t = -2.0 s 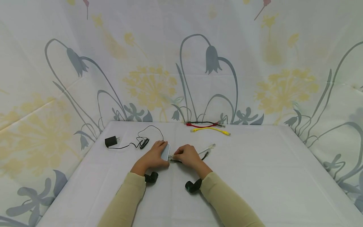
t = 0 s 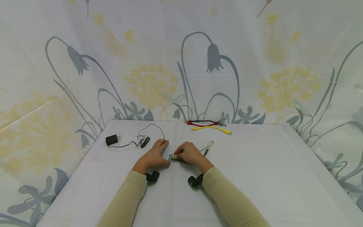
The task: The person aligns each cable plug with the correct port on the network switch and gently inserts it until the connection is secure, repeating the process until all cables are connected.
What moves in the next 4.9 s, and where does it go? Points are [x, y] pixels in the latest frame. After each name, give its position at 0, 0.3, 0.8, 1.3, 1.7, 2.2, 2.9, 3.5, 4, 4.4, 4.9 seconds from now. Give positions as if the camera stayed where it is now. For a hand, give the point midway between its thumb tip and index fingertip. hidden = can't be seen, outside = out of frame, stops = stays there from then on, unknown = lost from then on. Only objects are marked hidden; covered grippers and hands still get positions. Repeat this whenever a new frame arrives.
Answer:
right hand: [177, 155] [177, 155] [176, 155] [176, 155] [180, 156] [188, 157] [194, 152] [194, 142] [193, 136] [194, 133] [196, 132]

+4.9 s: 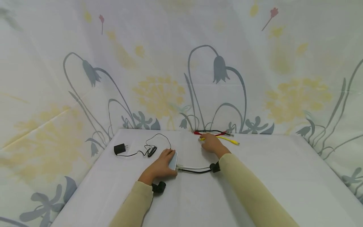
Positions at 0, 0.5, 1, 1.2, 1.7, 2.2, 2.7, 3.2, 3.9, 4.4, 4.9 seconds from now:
yellow network cable: [219, 137] [219, 137] [219, 138] [220, 139] [222, 141] [220, 144] [218, 149] [217, 153] [215, 156] [215, 160] [215, 159]
right hand: [203, 141] [204, 140] [205, 140] [206, 141] [205, 144] [204, 147] [201, 150] [199, 151] [196, 152] [197, 155] [197, 156]

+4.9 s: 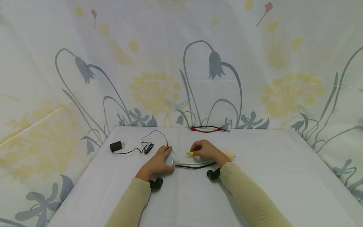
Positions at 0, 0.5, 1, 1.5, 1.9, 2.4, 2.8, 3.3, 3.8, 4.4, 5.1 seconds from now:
yellow network cable: [211, 154] [209, 152] [204, 155] [200, 157] [199, 157] stops
right hand: [193, 153] [191, 154] [188, 155] [185, 156] [184, 157] [182, 157] stops

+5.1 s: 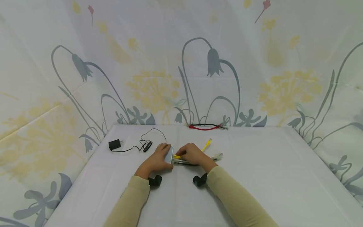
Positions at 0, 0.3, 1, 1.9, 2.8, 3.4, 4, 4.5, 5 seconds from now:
right hand: [180, 156] [180, 156] [179, 156] [179, 156] [179, 157] [181, 157] [184, 153] [188, 148] [190, 141]

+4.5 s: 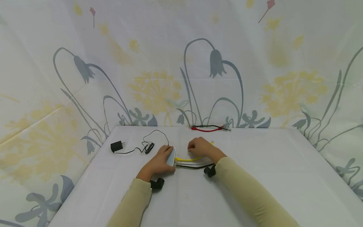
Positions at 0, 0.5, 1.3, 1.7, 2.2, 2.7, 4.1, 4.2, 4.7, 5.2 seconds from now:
red network cable: [208, 131] [208, 131] [208, 131] [208, 131] [208, 131] [208, 134] [201, 140] [201, 140] [200, 143] [200, 145]
right hand: [190, 150] [193, 143] [196, 139] [196, 137] [198, 137] [199, 137] [192, 144] [192, 144] [189, 144] [188, 147]

